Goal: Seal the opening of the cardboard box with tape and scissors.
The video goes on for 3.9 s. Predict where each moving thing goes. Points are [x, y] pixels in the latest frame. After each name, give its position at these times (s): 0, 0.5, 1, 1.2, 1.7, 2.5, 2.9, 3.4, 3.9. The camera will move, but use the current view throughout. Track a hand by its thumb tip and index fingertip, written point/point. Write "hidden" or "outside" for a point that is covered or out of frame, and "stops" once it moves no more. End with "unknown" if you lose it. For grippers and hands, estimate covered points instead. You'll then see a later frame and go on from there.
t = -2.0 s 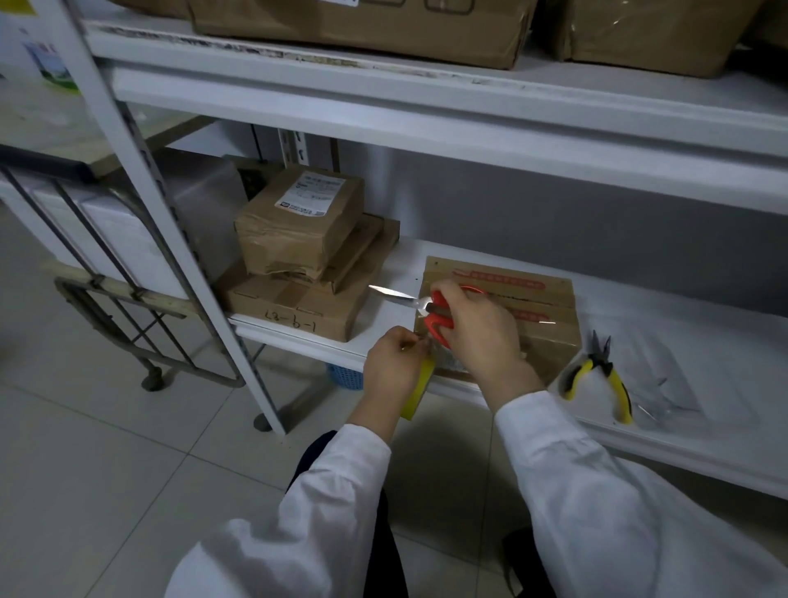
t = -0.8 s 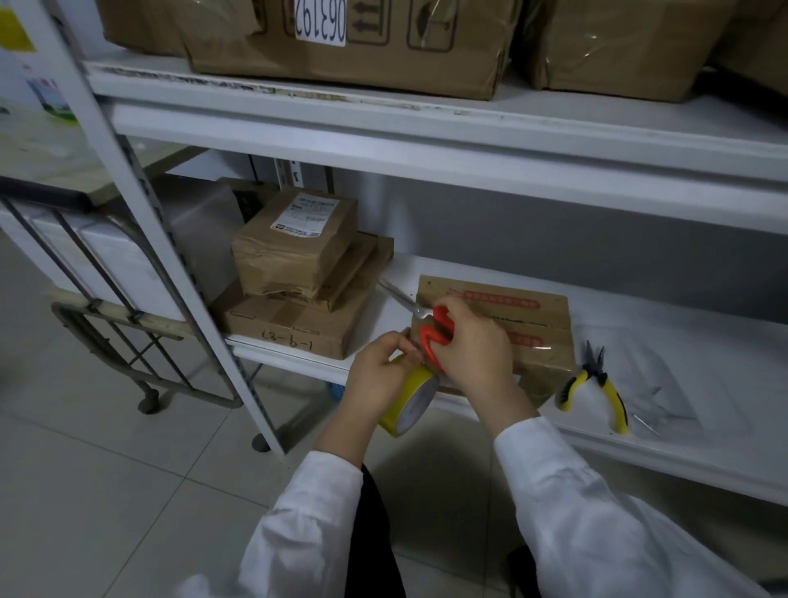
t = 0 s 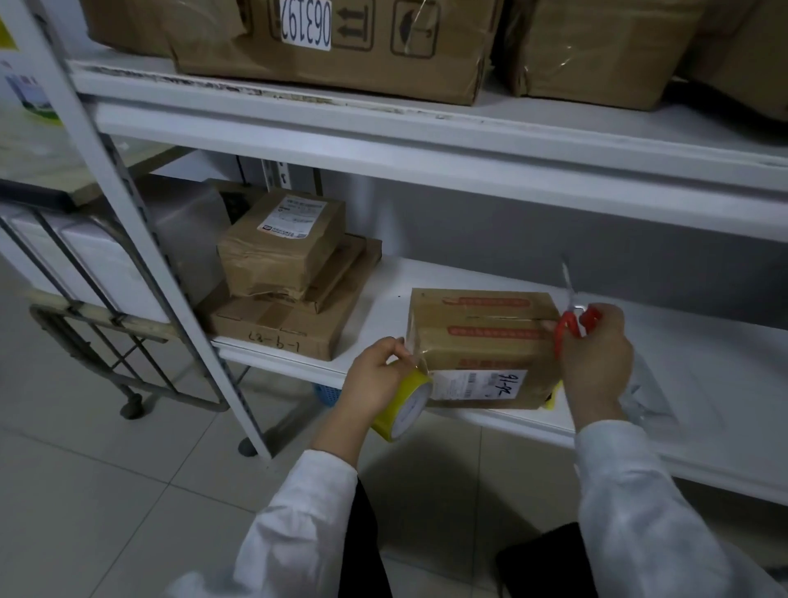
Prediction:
small cardboard box with red airplane print: [484, 348] [485, 343] [484, 331] [484, 342] [466, 336] [453, 330] stops
yellow tape roll: [403, 404] [403, 404] [400, 405] [397, 411] [395, 417] [434, 424] [472, 432] [485, 435] [491, 437]
red-handled scissors: [574, 313] [586, 320] [595, 319] [602, 328] [570, 323] [559, 343] [527, 339] [535, 354] [531, 332]
left hand: [414, 353]/[413, 363] [419, 357]/[416, 366] [416, 369]/[409, 377] [413, 370]/[406, 378] [410, 373]/[406, 381] [437, 362]/[441, 368] [500, 389]/[484, 381] [519, 404]/[506, 382] [511, 381]/[506, 388]
right hand: [568, 312]/[586, 311] [549, 301]/[573, 315] [558, 310]/[593, 312] [560, 312]/[598, 322] [537, 327]/[574, 315] [521, 348]/[557, 329] [477, 379]/[502, 336] [504, 387]/[513, 351] [519, 352]/[522, 331]

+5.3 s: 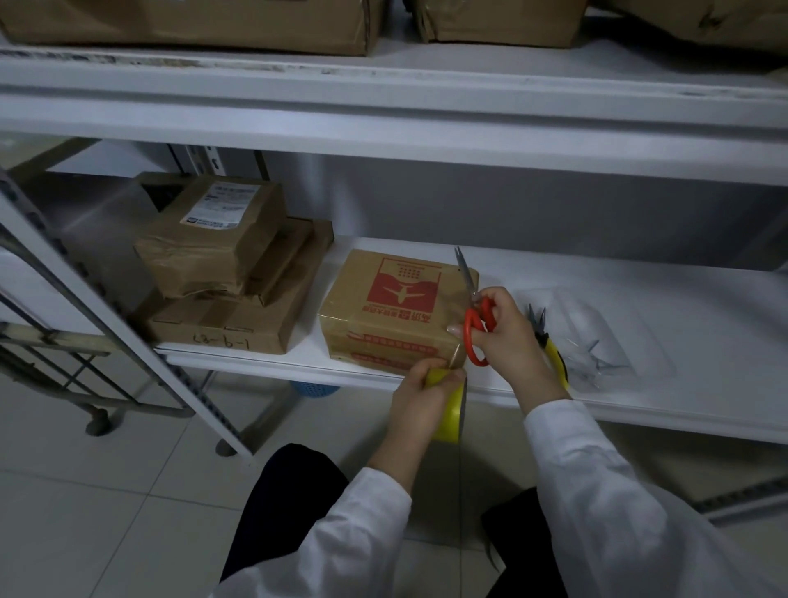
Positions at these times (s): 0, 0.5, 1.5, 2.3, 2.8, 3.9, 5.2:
small cardboard box with red airplane print: [396, 311] [396, 311] [396, 311] [396, 311] [396, 311] [399, 303] [413, 328]
yellow tape roll: [451, 407] [450, 407] [445, 416] [442, 419] [438, 416] [360, 387] [354, 415]
red-handled scissors: [477, 307] [469, 320] [496, 318] [520, 394] [502, 385] [430, 338] [517, 286]
left hand: [461, 366]/[452, 364] [457, 346]/[455, 354] [442, 355]/[443, 368] [441, 355]/[438, 367] [442, 357]/[436, 369] [350, 304]/[364, 328] [349, 348]/[357, 356]
right hand: [445, 325]/[470, 302] [442, 346]/[469, 310] [465, 347]/[493, 317] [494, 419]/[519, 407] [478, 409]/[499, 396] [424, 357]/[435, 324] [476, 298]/[514, 271]

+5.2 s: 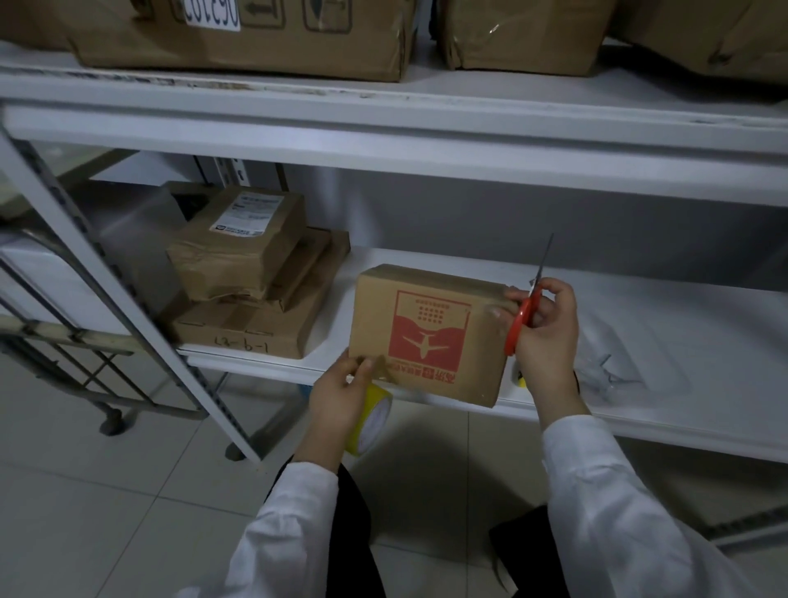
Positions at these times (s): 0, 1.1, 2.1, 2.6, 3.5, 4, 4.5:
small cardboard box with red airplane print: [430, 335] [469, 308] [477, 301] [477, 300] [475, 299] [470, 300] [468, 300]
yellow tape roll: [369, 419] [363, 352] [349, 329] stops
red-handled scissors: [532, 297] [550, 297] [554, 294] [553, 294] [560, 295] [564, 337] [546, 347]
left hand: [367, 354]/[374, 361] [369, 310]/[358, 311] [390, 326]/[390, 321] [399, 331]/[397, 319] [424, 262]/[395, 257] [438, 282]/[410, 272] [438, 282]/[407, 269]
right hand: [491, 308]/[529, 283] [540, 309]/[557, 287] [543, 307]/[560, 286] [542, 308]/[559, 287] [529, 306]/[555, 288] [537, 329]/[547, 351] [549, 343]/[552, 356]

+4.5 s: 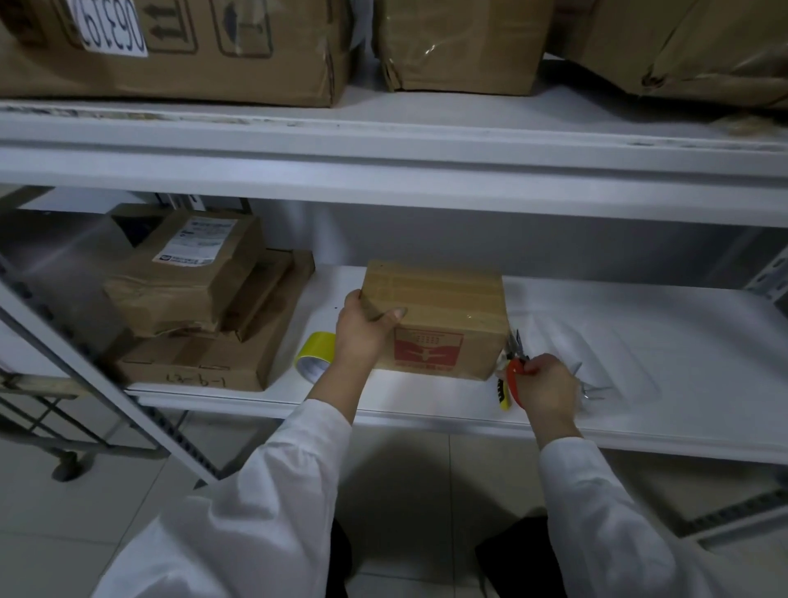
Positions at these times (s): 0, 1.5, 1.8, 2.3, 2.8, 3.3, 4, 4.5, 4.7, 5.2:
small cardboard box with red airplane print: [433, 319] [434, 318] [433, 319] [447, 309] [445, 327] [451, 312] [453, 323] [456, 314] [455, 308] [448, 313]
red-handled scissors: [513, 365] [508, 366] [513, 392] stops
left hand: [400, 305]/[369, 292] [403, 303]/[366, 290] [402, 310]/[364, 294] [387, 329]/[360, 289] [365, 302]/[358, 303] [388, 343]/[374, 303] [392, 324]/[361, 285] [372, 304]/[373, 319] [376, 324]/[366, 308] [369, 314]/[362, 307]
right hand: [517, 359]/[521, 372] [524, 377]/[523, 374] [514, 293]/[488, 312] [506, 342]/[517, 305] [556, 303]/[527, 307] [540, 304]/[532, 323] [539, 313]/[528, 312] [543, 295]/[541, 296] [543, 307]/[537, 303] [523, 314]/[530, 288]

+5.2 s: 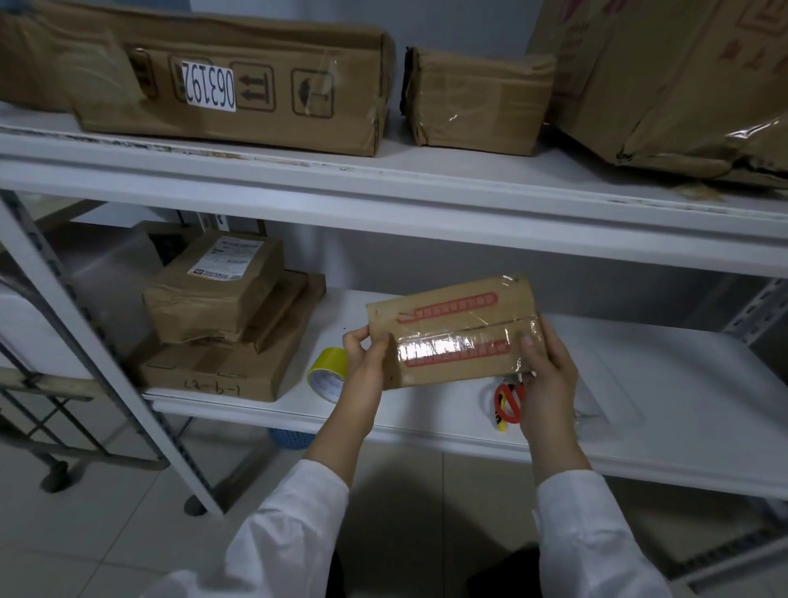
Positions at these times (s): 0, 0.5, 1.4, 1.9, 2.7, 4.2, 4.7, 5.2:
small cardboard box with red airplane print: [454, 333] [444, 347] [444, 330] [448, 338] [447, 359] [430, 348] stops
red-handled scissors: [510, 397] [510, 397] [510, 397] [510, 397] [510, 397] [510, 397] [520, 382] [503, 382]
yellow and black pliers: [501, 419] [501, 419] [501, 419] [501, 419] [501, 419] [501, 419] [522, 381] [504, 383]
left hand: [384, 331]/[377, 325] [356, 326]/[353, 312] [391, 337]/[372, 319] [417, 295]/[358, 263] [428, 362]/[416, 355] [356, 330]/[323, 329] [470, 342]/[465, 329] [467, 348]/[469, 341]
right hand: [521, 336]/[527, 315] [524, 339]/[516, 329] [508, 337]/[517, 323] [506, 353]/[499, 349] [485, 368]/[483, 371] [485, 364]/[483, 372] [493, 410]/[518, 389] [475, 412]/[489, 391]

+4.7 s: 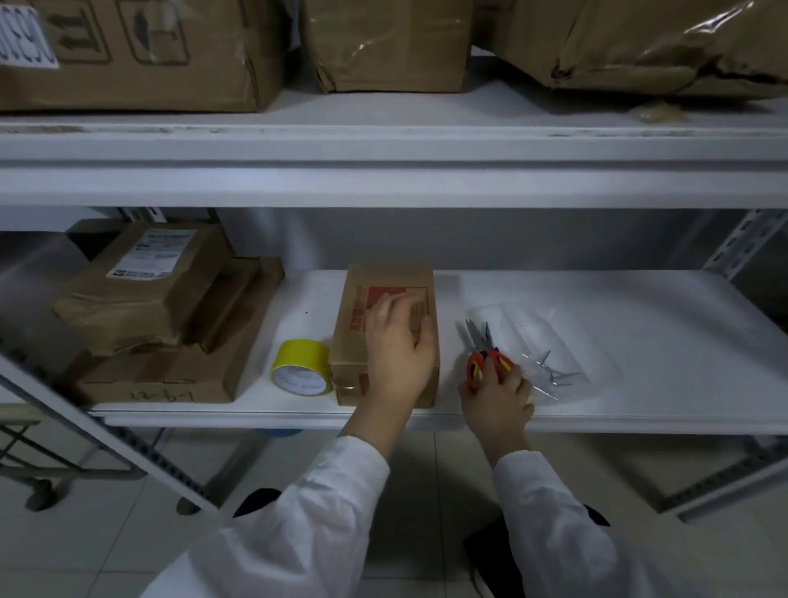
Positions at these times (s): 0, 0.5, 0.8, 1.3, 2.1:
red-handled scissors: [481, 355] [461, 359] [461, 361] [479, 373] [479, 373]
yellow and black pliers: [491, 349] [473, 353] stops
clear plastic tray with nails: [548, 351] [548, 351] [548, 351] [543, 354] [526, 362]
left hand: [424, 318]/[420, 303] [424, 324]/[428, 316] [426, 328]/[428, 321] [426, 331]/[429, 324] [366, 343]/[360, 321]
right hand: [464, 382]/[490, 357] [446, 387]/[461, 362] [460, 376]/[485, 339] [524, 389]/[514, 375] [414, 339]/[428, 305]

